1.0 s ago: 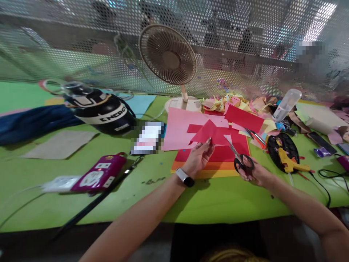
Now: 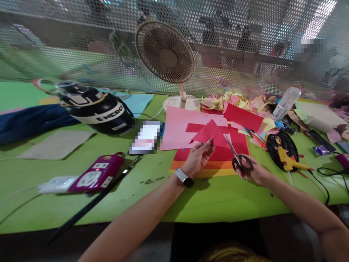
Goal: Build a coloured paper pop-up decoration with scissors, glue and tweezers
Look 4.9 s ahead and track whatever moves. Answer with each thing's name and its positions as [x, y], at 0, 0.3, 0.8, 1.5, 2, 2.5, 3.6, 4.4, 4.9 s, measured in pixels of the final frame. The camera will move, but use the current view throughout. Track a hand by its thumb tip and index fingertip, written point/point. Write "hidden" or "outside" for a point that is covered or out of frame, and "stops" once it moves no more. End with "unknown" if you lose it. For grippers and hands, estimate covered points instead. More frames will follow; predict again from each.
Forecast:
folded red paper: [212, 134] [212, 134] [214, 135] [216, 135] [217, 136] [217, 136] [215, 136] [221, 141] [222, 141]
left hand: [211, 141]/[207, 142] [211, 141]/[206, 142] [213, 142]/[207, 146] [215, 144]/[209, 147] [216, 145]/[208, 149] [217, 145]/[208, 150] [213, 143]/[207, 145] [219, 149]/[214, 150] [220, 150]/[215, 152]

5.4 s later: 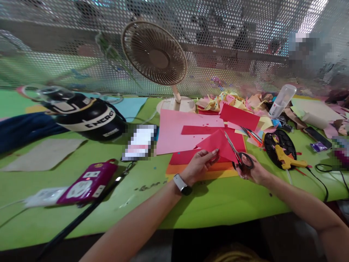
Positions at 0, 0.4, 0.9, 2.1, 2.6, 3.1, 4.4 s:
black-handled scissors: [238, 155] [238, 155] [239, 155] [242, 148] [244, 140] [247, 145] [273, 152]
folded red paper: [219, 143] [219, 143] [220, 144] [205, 135] [222, 144] [223, 143] [230, 171]
left hand: [217, 152]/[211, 156] [217, 152]/[211, 156] [218, 153]/[213, 157] [204, 140]/[208, 140] [211, 149]/[214, 151] [215, 153]/[218, 150] unknown
right hand: [241, 157]/[239, 166] [240, 157]/[240, 165] [240, 157]/[239, 164] [240, 149]/[242, 156] [239, 146]/[241, 130] [228, 153]/[240, 130] [245, 157]/[259, 134]

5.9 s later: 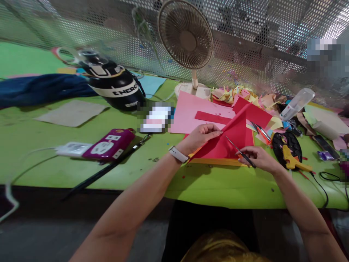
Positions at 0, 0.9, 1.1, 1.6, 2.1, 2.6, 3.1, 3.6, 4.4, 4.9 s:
black-handled scissors: [240, 152] [241, 152] [241, 151] [240, 151] [240, 151] [240, 151] [240, 152] [240, 152] [278, 132] [262, 136]
folded red paper: [227, 138] [227, 137] [227, 137] [228, 137] [228, 137] [229, 137] [229, 137] [229, 137] [225, 129] [227, 131]
left hand: [223, 134]/[221, 136] [223, 130]/[220, 133] [225, 132]/[221, 134] [225, 133]/[222, 135] [225, 133]/[222, 135] [225, 133]/[222, 135] [225, 134]/[222, 135] [225, 134]/[222, 136] [219, 126]/[216, 128] [220, 129]/[217, 129]
right hand: [237, 161]/[237, 158] [238, 161]/[237, 158] [237, 161]/[237, 159] [237, 161]/[236, 158] [237, 162]/[235, 157] [236, 162]/[235, 157] [236, 163]/[235, 160] [236, 162]/[236, 161] [271, 141]/[263, 129] [261, 144]/[264, 142]

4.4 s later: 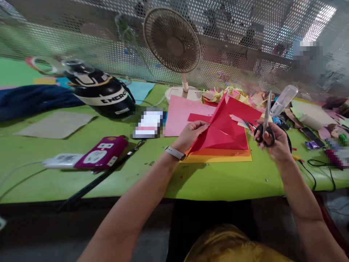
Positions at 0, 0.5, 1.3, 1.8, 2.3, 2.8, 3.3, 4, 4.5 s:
black-handled scissors: [266, 125] [255, 133] [254, 136] stops
folded red paper: [218, 127] [220, 129] [219, 129] [225, 133] [218, 149] [218, 152] stops
left hand: [211, 125]/[210, 127] [213, 128]/[210, 128] [210, 126]/[208, 125] [217, 132]/[215, 132] [221, 142]/[218, 143] [211, 146]/[217, 144] [210, 148]/[216, 143] stops
right hand: [259, 134]/[252, 124] [254, 139]/[256, 138] [236, 174]/[234, 153] [242, 146]/[236, 136] [233, 151]/[227, 150] [227, 149]/[227, 151] [225, 145]/[225, 146] stops

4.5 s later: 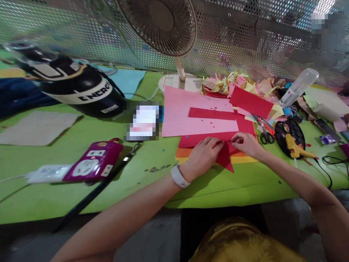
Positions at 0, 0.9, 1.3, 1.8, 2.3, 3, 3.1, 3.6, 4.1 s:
left hand: [217, 149]/[224, 143] [226, 160]/[228, 147] [229, 164]/[229, 147] [230, 166]/[229, 147] stops
right hand: [233, 145]/[232, 144] [233, 140]/[230, 140] stops

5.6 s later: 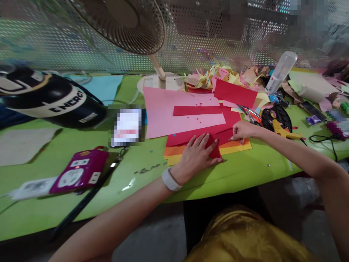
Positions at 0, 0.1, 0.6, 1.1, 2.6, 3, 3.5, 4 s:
folded red paper: [215, 143] [215, 142] [216, 143] [215, 142] [211, 143] [210, 141] stops
left hand: [221, 160]/[218, 140] [221, 160]/[217, 139] [221, 160]/[217, 141] [221, 160]/[218, 140] [198, 142]/[201, 134] [197, 141]/[202, 134] [202, 142]/[203, 140] [208, 142]/[206, 139]
right hand: [229, 143]/[237, 140] [232, 142]/[239, 139] [218, 148]/[227, 143] [229, 141]/[237, 139] [226, 150]/[235, 146] [220, 151]/[222, 151] [212, 142]/[219, 144] [213, 142]/[216, 140]

